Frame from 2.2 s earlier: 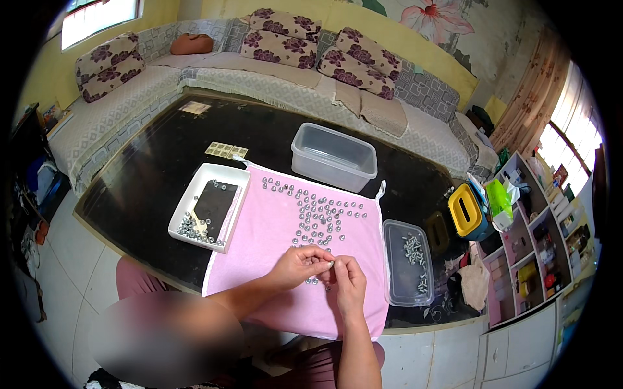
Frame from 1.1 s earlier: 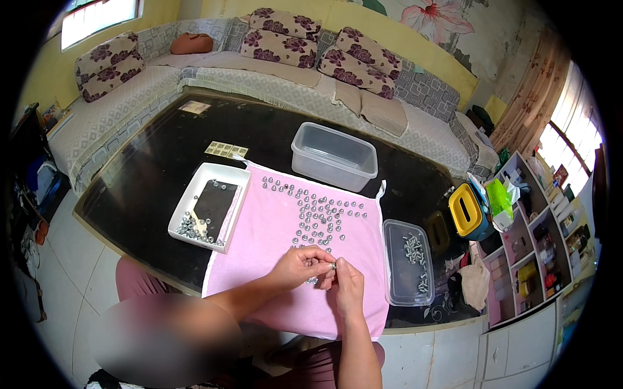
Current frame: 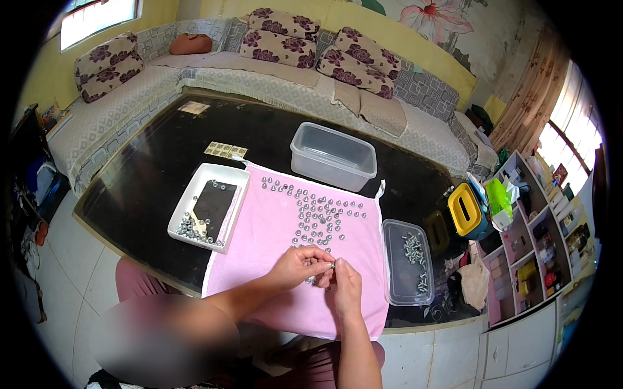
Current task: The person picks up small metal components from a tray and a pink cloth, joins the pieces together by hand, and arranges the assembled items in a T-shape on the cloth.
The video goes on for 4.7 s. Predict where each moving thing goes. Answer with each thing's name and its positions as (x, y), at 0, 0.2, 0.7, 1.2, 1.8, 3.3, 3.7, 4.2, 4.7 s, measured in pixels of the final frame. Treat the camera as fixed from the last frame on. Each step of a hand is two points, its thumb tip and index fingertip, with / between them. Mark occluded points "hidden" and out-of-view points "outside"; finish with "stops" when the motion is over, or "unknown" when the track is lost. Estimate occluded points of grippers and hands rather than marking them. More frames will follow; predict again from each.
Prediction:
small metal bolt with nut: (332, 265) (333, 265) (332, 266) (343, 247) stops
small metal bolt: hidden hidden hidden hidden (423, 290) (376, 271) (350, 268) (329, 263) (327, 262)
small metal nut: hidden hidden hidden hidden hidden (225, 185) (296, 232) (326, 260) (324, 259)
right hand: (340, 260)/(328, 269) (340, 260)/(329, 268) (338, 261)/(325, 274) (410, 264)/(402, 272) (423, 294)/(428, 289) (377, 274)/(380, 272) (350, 272)/(352, 267) (329, 266)/(332, 264) (327, 266)/(329, 264)

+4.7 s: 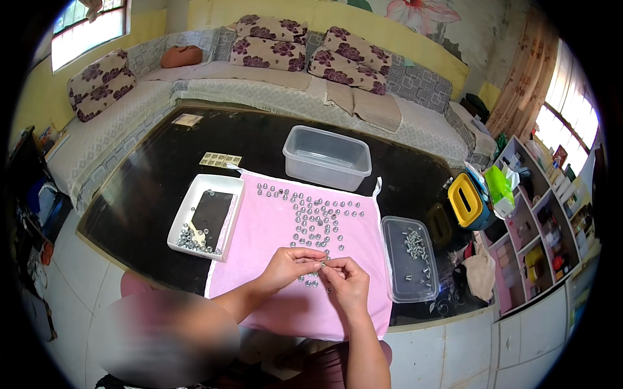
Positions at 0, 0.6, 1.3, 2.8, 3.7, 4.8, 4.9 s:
right hand: (325, 268)/(327, 265) (328, 267)/(328, 264) (327, 269)/(327, 265) (330, 264)/(325, 269) (331, 262)/(320, 276) (326, 265)/(328, 263) (326, 265)/(328, 262)

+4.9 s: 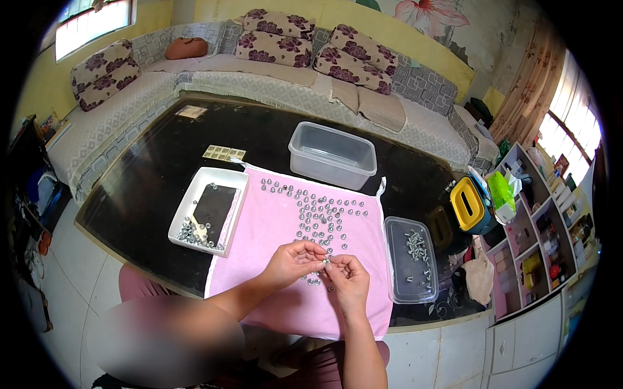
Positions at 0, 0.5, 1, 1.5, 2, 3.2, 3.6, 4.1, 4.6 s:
right hand: (329, 264)/(331, 261) (327, 269)/(331, 266) (329, 267)/(331, 266) (331, 266)/(332, 266) (329, 266)/(332, 263) (331, 265)/(330, 264) (331, 262)/(326, 268) (337, 259)/(326, 270) (331, 261)/(323, 272)

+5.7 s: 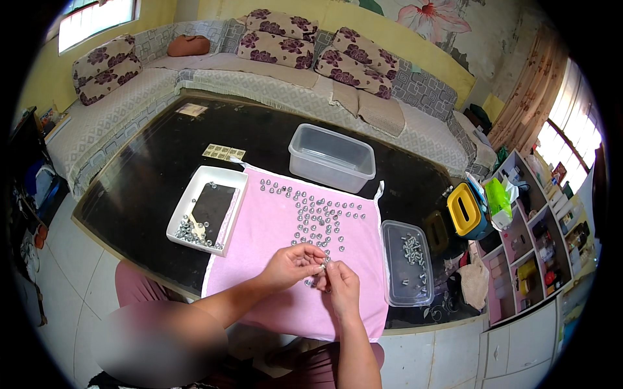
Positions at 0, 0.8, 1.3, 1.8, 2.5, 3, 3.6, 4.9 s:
small metal bolt: (324, 265) (324, 265) (324, 267) (324, 266) (324, 267) (323, 267) (332, 260) (343, 258)
small metal nut: (322, 265) (323, 265) (323, 267) (323, 266) (323, 267) (322, 267) (332, 260) (343, 258)
right hand: (332, 261)/(321, 274) (333, 259)/(321, 271) (331, 262)/(320, 275) (331, 262)/(320, 272) (332, 260)/(319, 273) (330, 262)/(314, 270) (389, 271)/(390, 269) (397, 268)/(399, 268)

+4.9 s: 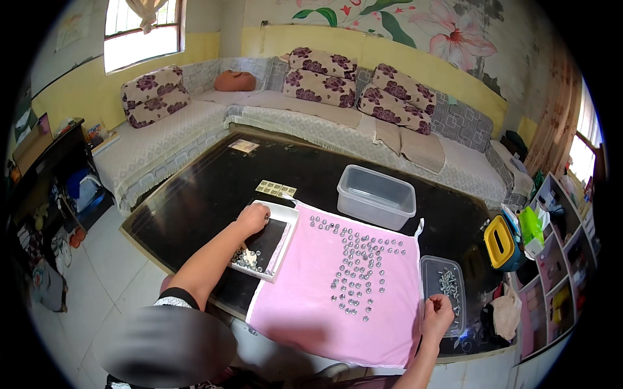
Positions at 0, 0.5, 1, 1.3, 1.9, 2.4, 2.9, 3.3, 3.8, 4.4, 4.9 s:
small metal bolt: (430, 300) (420, 296) (402, 295) (372, 299) (360, 297) stops
small metal nut: hidden hidden (286, 226) (352, 283) (357, 296) stops
left hand: (266, 221)/(266, 216) (263, 226)/(262, 223) (284, 228)/(284, 226) (347, 286)/(349, 282) (352, 298)/(355, 294) stops
right hand: (432, 300)/(434, 300) (420, 300)/(423, 297) (401, 298)/(404, 296) (376, 299)/(378, 296) (362, 299)/(364, 298) (360, 300)/(362, 301) (362, 296)/(362, 293) (363, 295)/(360, 294) (361, 295)/(355, 299) (364, 294)/(355, 300) (364, 292)/(353, 304)

